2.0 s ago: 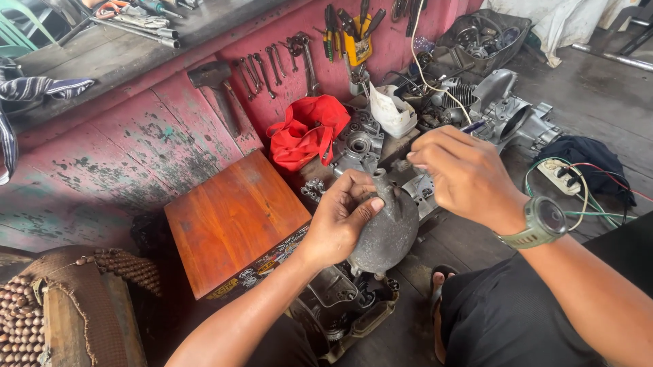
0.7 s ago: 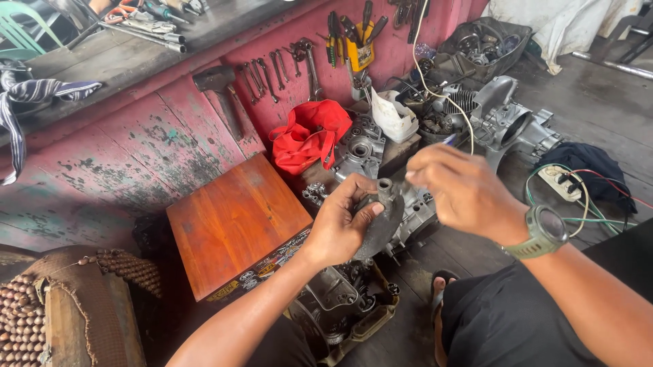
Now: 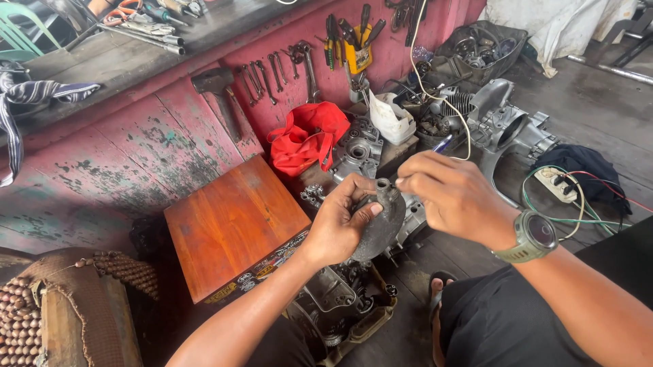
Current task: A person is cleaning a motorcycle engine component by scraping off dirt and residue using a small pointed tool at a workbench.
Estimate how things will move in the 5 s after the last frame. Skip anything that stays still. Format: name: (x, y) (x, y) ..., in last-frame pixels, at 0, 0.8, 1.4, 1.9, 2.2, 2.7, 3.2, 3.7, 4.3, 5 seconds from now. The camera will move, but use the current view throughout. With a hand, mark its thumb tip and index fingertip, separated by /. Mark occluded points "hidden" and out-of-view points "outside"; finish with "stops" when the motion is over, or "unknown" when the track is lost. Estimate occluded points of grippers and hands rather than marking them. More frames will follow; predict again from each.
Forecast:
round gray metal engine cover: (381, 221) (380, 236) (380, 235) (380, 237) (382, 236) (382, 233) (376, 211) (371, 198) (391, 175) (396, 180)
small blue-handled brush: (422, 163) (437, 159) (444, 163) (429, 162) (415, 179) (419, 170) (425, 168) (430, 165) (449, 139) (446, 153)
left hand: (381, 203)/(383, 192) (380, 203)/(378, 193) (381, 202)/(379, 193) (378, 201)/(377, 192) (383, 205)/(382, 192) (381, 202)/(379, 191) (387, 208)/(374, 189) (388, 202)/(380, 182) (352, 162)/(347, 139) (357, 173)/(351, 151)
right hand: (425, 176)/(413, 197) (430, 173)/(421, 191) (417, 169)/(423, 182) (415, 164)/(417, 178) (401, 179)/(403, 187) (414, 170)/(408, 175) (420, 163)/(417, 166) (427, 161)/(424, 162) (458, 138)/(455, 130) (443, 161)/(443, 148)

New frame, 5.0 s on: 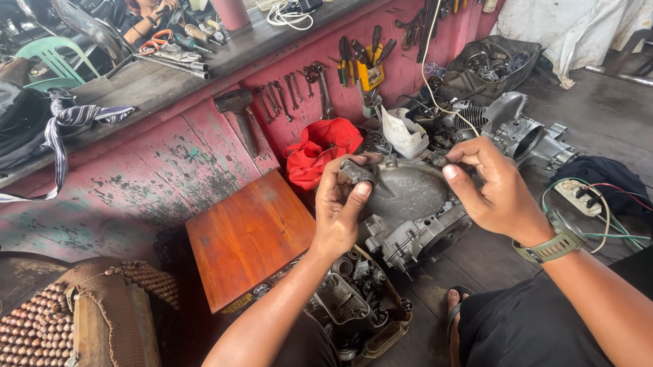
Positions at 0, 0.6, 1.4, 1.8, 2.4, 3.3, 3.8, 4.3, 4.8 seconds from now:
round gray metal engine cover: (403, 191) (402, 192) (405, 190) (399, 188) (388, 179) (392, 186) (411, 209) (401, 199) (382, 185)
small blue-handled brush: (453, 165) (452, 168) (458, 165) (456, 165) (455, 174) (452, 176) (443, 182) (448, 178) (452, 183)
left hand: (366, 184)/(361, 164) (367, 186)/(364, 165) (368, 181)/(362, 158) (356, 175)/(352, 157) (337, 167)/(334, 153) (347, 172)/(343, 157) (391, 192)/(385, 173) (370, 179)/(367, 160) (336, 167)/(333, 154)
right hand: (450, 172)/(450, 160) (453, 174)/(452, 162) (463, 168)/(459, 160) (463, 164)/(457, 157) (453, 169)/(455, 173) (450, 174)/(456, 185) (440, 180)/(447, 189) (450, 174)/(457, 185) (449, 178)/(458, 189)

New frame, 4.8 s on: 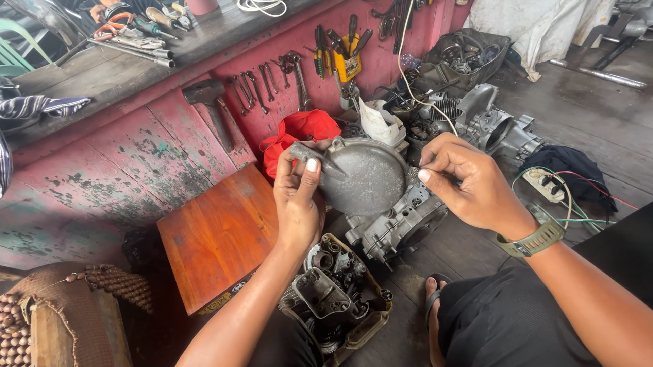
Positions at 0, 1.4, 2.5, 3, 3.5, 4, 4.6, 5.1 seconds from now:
round gray metal engine cover: (360, 178) (388, 204) (375, 188) (383, 183) (401, 213) (401, 213) (402, 211) (395, 206)
small blue-handled brush: (428, 175) (433, 160) (427, 165) (436, 156) (430, 181) (437, 174) (449, 163) (461, 157)
left hand: (313, 161)/(309, 147) (356, 180)/(357, 161) (322, 164)/(328, 162) (330, 170)/(334, 176) (387, 201)/(388, 182) (400, 215)/(383, 199) (391, 202)/(373, 198) (375, 193)/(360, 193)
right hand: (426, 170)/(435, 181) (443, 158)/(436, 155) (418, 178)/(412, 163) (420, 169)/(417, 159) (413, 187)/(414, 188) (421, 178)/(408, 173) (434, 167)/(417, 164) (442, 160)/(426, 159)

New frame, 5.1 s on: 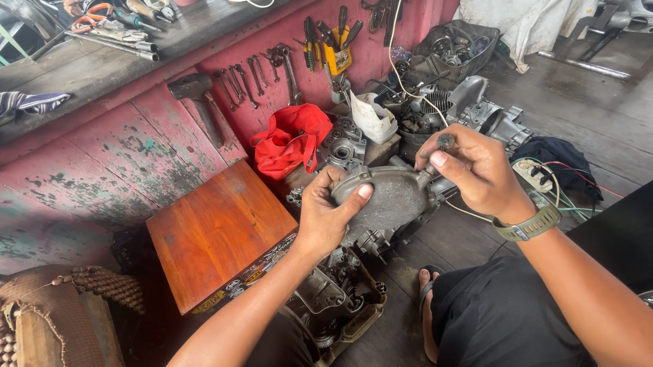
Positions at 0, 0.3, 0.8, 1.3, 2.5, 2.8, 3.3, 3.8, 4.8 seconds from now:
round gray metal engine cover: (388, 200) (387, 200) (405, 220) (382, 195) (379, 195) stops
small blue-handled brush: (453, 150) (455, 149) (434, 165) (429, 161) (429, 193) (441, 186) (440, 189) (444, 184) (424, 198)
left hand: (367, 188)/(352, 187) (364, 185)/(351, 188) (403, 219)/(398, 195) (385, 200)/(374, 185) (386, 207)/(373, 189) (386, 207)/(374, 191) (385, 207)/(373, 192) (381, 205)/(370, 189) (385, 210)/(375, 194)
right hand: (434, 153)/(418, 153) (434, 153)/(422, 151) (408, 175)/(399, 168) (427, 164)/(408, 138) (397, 194)/(407, 198) (403, 186)/(415, 194) (402, 192)/(417, 201) (408, 184)/(417, 192) (395, 197)/(392, 201)

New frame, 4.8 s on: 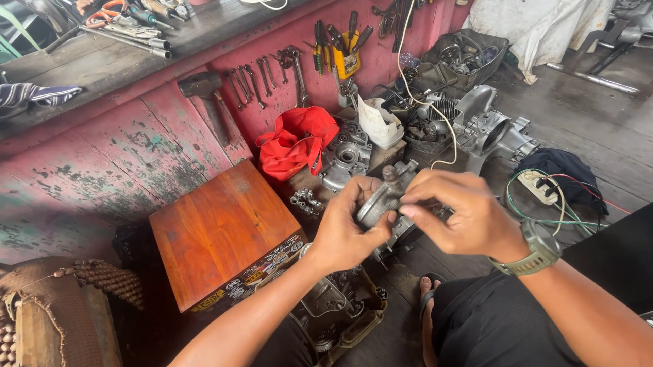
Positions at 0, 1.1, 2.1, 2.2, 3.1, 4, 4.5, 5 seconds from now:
small blue-handled brush: (434, 205) (439, 199) (444, 201) (456, 193) (448, 193) (438, 199) (462, 171) (442, 166)
left hand: (392, 215)/(383, 199) (391, 211)/(380, 194) (389, 211)/(377, 196) (384, 206)/(373, 193) (389, 208)/(378, 193) (392, 217)/(379, 198) (377, 208)/(365, 189) (384, 209)/(369, 193)
right hand: (404, 203)/(401, 207) (397, 197)/(411, 210) (399, 196)/(411, 209) (413, 183)/(422, 191) (404, 189)/(415, 200) (399, 199)/(412, 209) (443, 163)/(457, 168) (438, 169)/(439, 160)

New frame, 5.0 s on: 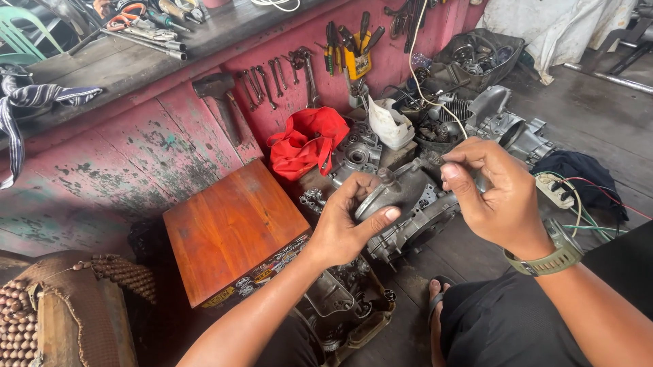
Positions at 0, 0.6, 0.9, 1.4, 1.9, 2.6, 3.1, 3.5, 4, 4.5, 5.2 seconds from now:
round gray metal engine cover: (394, 195) (395, 206) (395, 207) (400, 208) (409, 210) (392, 197) (389, 196) (395, 199) (390, 194) stops
small blue-handled brush: (454, 168) (463, 155) (453, 158) (437, 165) (441, 166) (456, 194) (456, 194) (459, 183) (451, 200) (453, 197) (445, 191)
left hand: (395, 210)/(380, 194) (392, 214)/(373, 195) (382, 213)/(367, 196) (394, 226)/(380, 202) (401, 231)/(394, 209) (394, 220)/(380, 214) (394, 215)/(381, 208) (399, 220)/(388, 214) (395, 215)/(382, 207) stops
right hand: (450, 170)/(451, 161) (459, 157)/(461, 150) (446, 158)/(450, 155) (437, 162)/(433, 157) (440, 164)/(443, 158) (418, 191)/(430, 199) (414, 187)/(426, 198) (426, 173)/(441, 183) (410, 192)/(423, 199) (412, 192)/(423, 202) (424, 181)/(432, 191)

